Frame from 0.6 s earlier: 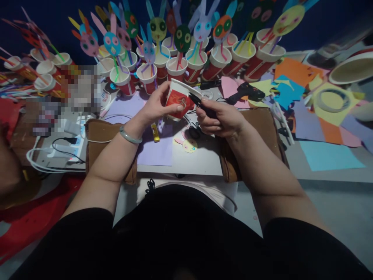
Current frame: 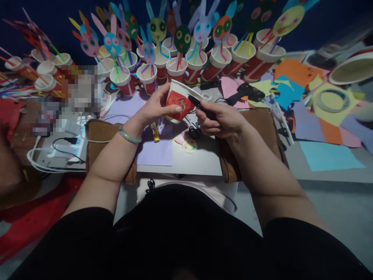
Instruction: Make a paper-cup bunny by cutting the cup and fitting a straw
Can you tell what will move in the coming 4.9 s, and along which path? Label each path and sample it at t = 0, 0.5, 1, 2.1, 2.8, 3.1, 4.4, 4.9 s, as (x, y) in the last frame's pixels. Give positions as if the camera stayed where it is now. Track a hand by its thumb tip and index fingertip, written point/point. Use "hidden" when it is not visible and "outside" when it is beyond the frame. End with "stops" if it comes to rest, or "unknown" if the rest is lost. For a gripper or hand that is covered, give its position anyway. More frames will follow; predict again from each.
red paper cup: (181, 102) (180, 102) (181, 102) (181, 101) (185, 102) (186, 99) (188, 98) (189, 102)
small black snips: (199, 105) (199, 105) (199, 106) (193, 103) (193, 102) (193, 101) (193, 102) (204, 96)
left hand: (179, 111)/(182, 92) (180, 112)/(182, 92) (179, 112)/(182, 93) (179, 108)/(182, 83) (182, 104)/(180, 95) (183, 101)/(178, 104) (183, 99)/(180, 104) (182, 98)/(185, 98)
right hand: (193, 100)/(202, 113) (192, 101)/(202, 114) (192, 101)/(202, 114) (187, 107)/(197, 116) (190, 105)/(194, 116) (192, 106)/(195, 116) (193, 106)/(194, 116) (198, 105)/(196, 108)

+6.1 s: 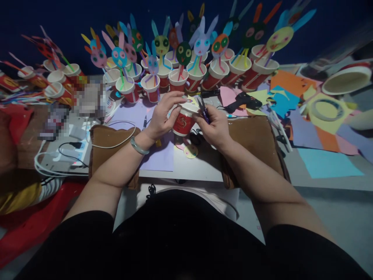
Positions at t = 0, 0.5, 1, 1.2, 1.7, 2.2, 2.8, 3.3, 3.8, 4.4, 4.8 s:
red paper cup: (185, 118) (188, 113) (188, 117) (188, 117) (185, 115) (190, 110) (192, 108) (184, 122) (176, 127) stops
small black snips: (203, 110) (201, 114) (203, 111) (205, 109) (208, 109) (202, 115) (212, 110) (210, 107) (203, 113) (189, 124) (192, 122)
left hand: (183, 110)/(186, 103) (187, 117)/(183, 112) (184, 117)/(183, 111) (188, 120)/(185, 114) (177, 108)/(174, 95) (184, 115)/(182, 110) (182, 115)/(181, 114) (183, 114)/(187, 105) (178, 117)/(171, 117) (177, 110)/(168, 114) (179, 115)/(172, 115)
right hand: (190, 115)/(200, 119) (192, 119)/(198, 120) (191, 115)/(199, 120) (192, 113)/(199, 120) (195, 111)/(198, 117) (194, 120)/(195, 120) (200, 111)/(200, 116) (197, 111)/(199, 115) (189, 117)/(193, 120) (183, 131)/(187, 129) (186, 127)/(192, 126)

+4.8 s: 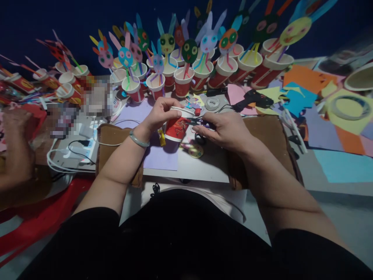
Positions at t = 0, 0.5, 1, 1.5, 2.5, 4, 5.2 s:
red paper cup: (178, 125) (179, 126) (179, 126) (178, 128) (181, 124) (188, 121) (195, 109)
small black snips: (197, 121) (198, 122) (198, 123) (197, 123) (198, 118) (199, 117) (200, 113)
left hand: (184, 114)/(177, 114) (186, 117)/(179, 118) (187, 118)/(181, 118) (187, 119)/(180, 119) (185, 112)/(179, 113) (186, 109)/(183, 112) (190, 109)/(186, 107)
right hand: (191, 126)/(198, 126) (192, 126)/(202, 129) (194, 127)/(202, 129) (194, 130)/(204, 135) (192, 122)/(206, 131) (193, 118)/(204, 128) (196, 116)/(198, 119)

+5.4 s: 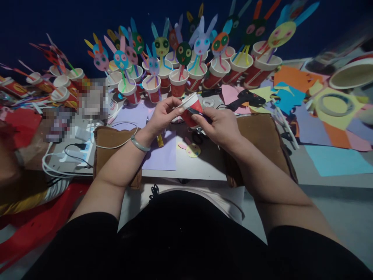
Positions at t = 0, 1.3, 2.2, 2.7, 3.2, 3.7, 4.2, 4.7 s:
red paper cup: (192, 110) (191, 111) (191, 113) (188, 119) (183, 128) (182, 129) (181, 132) (180, 135)
small black snips: (197, 114) (201, 110) (199, 112) (199, 112) (197, 117) (198, 118) (196, 119) (194, 122)
left hand: (186, 109)/(181, 109) (188, 107)/(180, 109) (188, 110)/(182, 113) (186, 108)/(179, 113) (184, 114)/(175, 118) (185, 116)/(176, 120) (185, 117)/(176, 122) (185, 122)/(175, 125)
right hand: (193, 115)/(194, 119) (195, 112)/(203, 116) (194, 113)/(203, 119) (194, 115)/(205, 119) (193, 121)/(203, 122) (194, 123)/(204, 122) (193, 125)/(204, 123) (189, 129)/(206, 128)

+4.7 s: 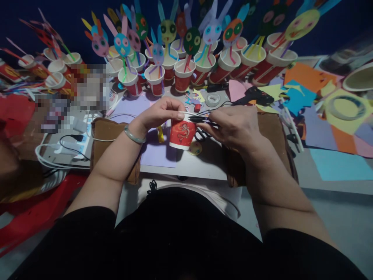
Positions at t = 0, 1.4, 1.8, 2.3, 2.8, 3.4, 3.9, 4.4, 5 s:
red paper cup: (183, 131) (185, 128) (190, 113) (194, 110) (198, 109) (198, 108) (198, 109) (198, 110) (196, 113)
small black snips: (199, 117) (198, 128) (200, 116) (202, 111) (203, 111) (203, 111) (203, 111) (201, 110) (210, 104)
left hand: (190, 117)/(178, 120) (189, 113)/(179, 117) (188, 100)/(182, 106) (190, 101)/(187, 104) stops
right hand: (193, 125)/(211, 125) (194, 131)/(211, 134) (195, 120)/(202, 126) (196, 114)/(200, 117) (198, 114)/(203, 115) (200, 113)/(204, 117) (199, 112)/(203, 119) (198, 111)/(200, 117) (201, 107)/(206, 114)

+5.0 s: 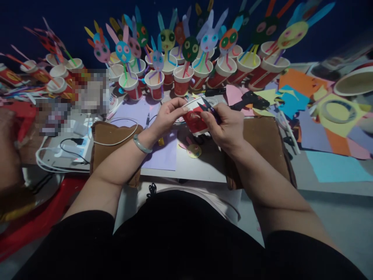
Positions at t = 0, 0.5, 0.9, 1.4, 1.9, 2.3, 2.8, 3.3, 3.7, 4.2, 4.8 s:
red paper cup: (195, 117) (193, 118) (194, 117) (194, 107) (196, 106) stops
small black snips: (208, 108) (202, 111) (203, 109) (198, 114) stops
right hand: (200, 111)/(204, 118) (195, 114)/(201, 120) (196, 115)/(203, 122) (194, 118)/(196, 117) (195, 117)/(198, 113) (196, 117)/(198, 111) (195, 118)/(198, 116) (195, 117)/(199, 116) (195, 117)/(199, 118) (195, 117)/(199, 116) (196, 116)/(201, 118)

